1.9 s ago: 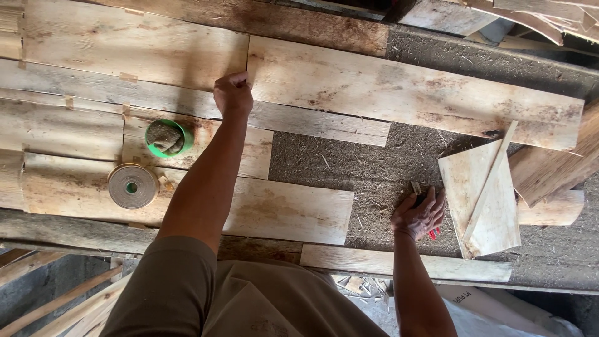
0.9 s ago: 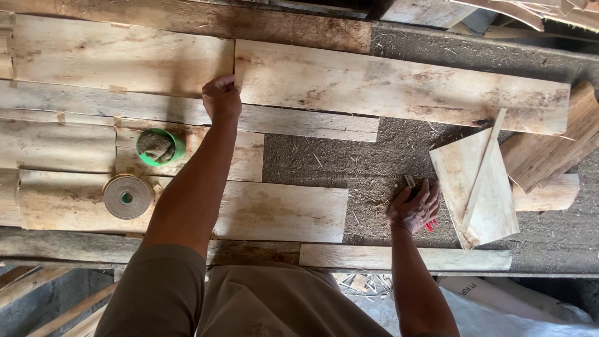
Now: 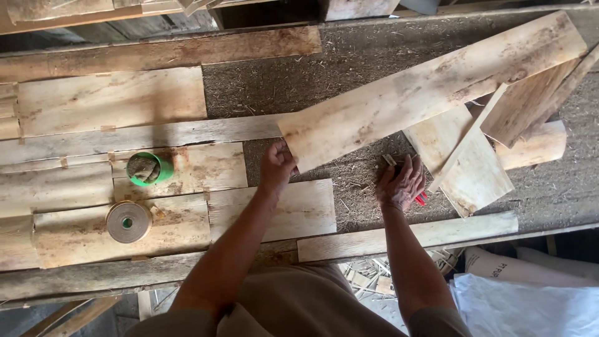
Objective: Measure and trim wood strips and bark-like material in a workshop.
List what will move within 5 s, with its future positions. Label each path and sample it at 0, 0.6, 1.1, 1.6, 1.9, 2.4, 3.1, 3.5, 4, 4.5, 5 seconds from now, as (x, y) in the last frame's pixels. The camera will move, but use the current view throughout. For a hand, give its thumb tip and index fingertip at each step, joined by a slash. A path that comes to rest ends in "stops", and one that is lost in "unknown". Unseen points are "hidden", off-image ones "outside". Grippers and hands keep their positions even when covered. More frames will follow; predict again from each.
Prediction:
long wide pale veneer sheet: (435, 91) (487, 142) (519, 174) (555, 179) (551, 173) (462, 143) stops
red utility knife: (412, 189) (412, 189) (412, 189) (412, 189) (412, 189) (412, 189) (394, 153) (276, 183) (175, 258) (169, 269) (181, 254)
left hand: (297, 158)/(290, 145) (338, 220)/(329, 207) (313, 244)/(309, 237) (301, 257)/(297, 254) (294, 276)/(291, 272) (227, 296)/(232, 296) (228, 313)/(233, 316) (205, 312)/(213, 316) (179, 334)/(188, 333) (222, 335)/(226, 334) outside
right hand: (392, 165)/(410, 153) (405, 186)/(412, 179) (438, 217)/(446, 206) (520, 197)/(530, 194) (559, 190)/(547, 178) (422, 182)/(430, 172) (371, 178)/(385, 175) (243, 222)/(243, 210) (123, 308)/(130, 293) (129, 314)/(129, 304) (130, 295)/(131, 285)

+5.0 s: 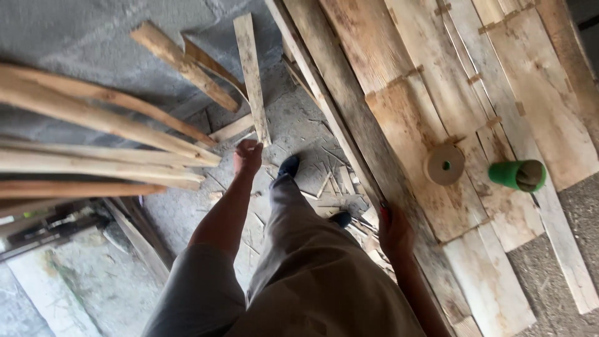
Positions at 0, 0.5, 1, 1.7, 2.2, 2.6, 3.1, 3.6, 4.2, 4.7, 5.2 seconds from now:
red utility knife: (385, 213) (414, 219) (427, 244) (417, 227) (398, 227) (346, 252) (356, 299) outside outside outside outside
narrow dark-speckled wood strip: (252, 79) (252, 79) (269, 83) (285, 67) (252, 86) (241, 136) (340, 179) outside outside outside outside
left hand: (260, 144)/(256, 143) (267, 56)/(260, 48) (267, 48)/(263, 41) (261, 46)/(264, 45) (194, 36)/(193, 38) (192, 56)/(212, 64) (371, 148)/(416, 168) outside outside outside outside
right hand: (381, 211)/(384, 205) (406, 209)/(414, 204) (417, 225)/(423, 232) (409, 210)/(414, 215) (394, 218)/(397, 224) (343, 263)/(355, 254) (346, 313)/(347, 310) outside outside outside outside

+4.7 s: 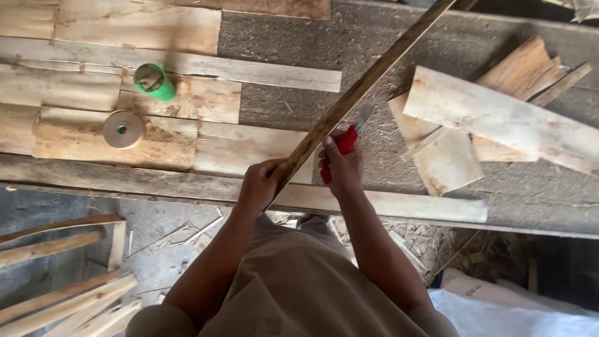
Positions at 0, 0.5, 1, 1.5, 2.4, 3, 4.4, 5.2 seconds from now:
red utility knife: (344, 143) (345, 147) (368, 122) (371, 116) (368, 129) (353, 135) (367, 145) (382, 154)
narrow dark-speckled wood strip: (360, 91) (369, 84) (381, 85) (382, 85) (386, 103) (380, 101) (318, 111) (289, 111)
left hand: (284, 165)/(289, 160) (296, 177)/(287, 166) (296, 138)/(295, 130) (295, 128)/(304, 123) (282, 152)/(286, 129) (268, 146)/(271, 136) (233, 154)/(230, 146) (196, 155)/(205, 148)
right hand: (329, 138)/(332, 135) (327, 143)/(331, 140) (352, 112)/(357, 112) (358, 103)/(364, 106) (360, 123)/(362, 113) (345, 127)/(344, 120) (362, 145)/(368, 146) (315, 108)/(324, 93)

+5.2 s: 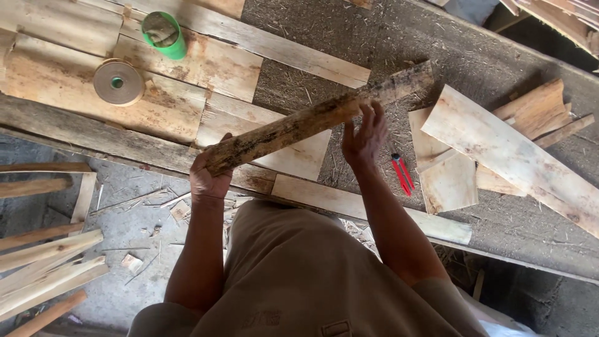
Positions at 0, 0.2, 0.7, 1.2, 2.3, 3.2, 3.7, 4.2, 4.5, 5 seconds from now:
narrow dark-speckled wood strip: (320, 117) (318, 120) (327, 112) (332, 106) (263, 118) (280, 118) (273, 121) (263, 85) (257, 81) (270, 106)
left hand: (208, 148)/(219, 141) (209, 151)/(216, 147) (223, 148)/(234, 133) (230, 152)/(241, 133) (201, 93)/(231, 106) (229, 111)/(241, 112) (218, 95)/(234, 109) (200, 91)/(229, 87) (180, 102)/(221, 76) (144, 124)/(177, 94)
right hand: (348, 117)/(362, 103) (328, 91)/(342, 78) (322, 93)/(335, 80) (322, 97)/(335, 79) (290, 82)/(293, 83) (322, 83)/(327, 69) (322, 77)/(332, 64) (324, 75)/(323, 76) (317, 71)/(310, 61) (314, 117)/(319, 105)

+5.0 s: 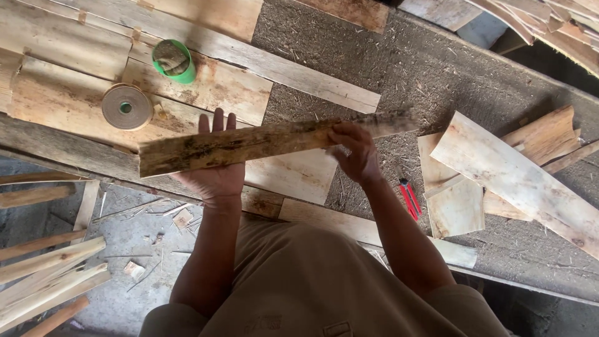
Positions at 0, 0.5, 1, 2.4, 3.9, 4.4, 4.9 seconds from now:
narrow dark-speckled wood strip: (281, 140) (288, 154) (300, 151) (269, 169) (278, 157) (317, 140) (329, 134)
left hand: (156, 165)/(187, 128) (191, 150)/(220, 165) (212, 156)/(234, 165) (163, 154)/(202, 174) (148, 155)/(189, 160) (198, 140)/(233, 156) (225, 143)/(251, 159)
right hand: (324, 150)/(330, 137) (317, 111)/(322, 107) (312, 118)/(314, 127) (388, 107)/(391, 105) (330, 115)/(335, 136) (325, 108)/(325, 130) (315, 115)/(319, 127)

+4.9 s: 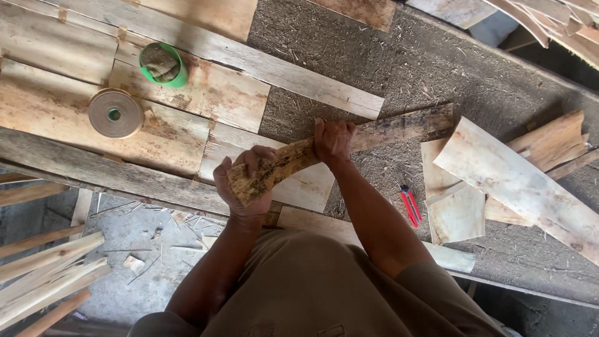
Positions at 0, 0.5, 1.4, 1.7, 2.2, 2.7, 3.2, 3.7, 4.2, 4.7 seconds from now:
narrow dark-speckled wood strip: (332, 142) (337, 140) (359, 132) (360, 129) (365, 128) (367, 134) (370, 138) (347, 140) (598, 140) (493, 159)
left hand: (223, 156)/(251, 173) (244, 162)/(267, 175) (256, 140)/(272, 138) (247, 143)/(276, 136) (273, 144)/(280, 138) (270, 144)/(277, 136) (255, 154)/(262, 146) (207, 160)/(232, 159) (236, 160)/(253, 154) (303, 136)/(289, 116)
right hand: (318, 119)/(321, 130) (317, 118)/(321, 131) (293, 122)/(297, 130) (294, 120)/(298, 133) (296, 121)/(299, 137) (326, 170)/(344, 130) (350, 141)/(351, 138) (323, 146)/(322, 138) (568, 152)/(580, 145) (565, 193)/(575, 181)

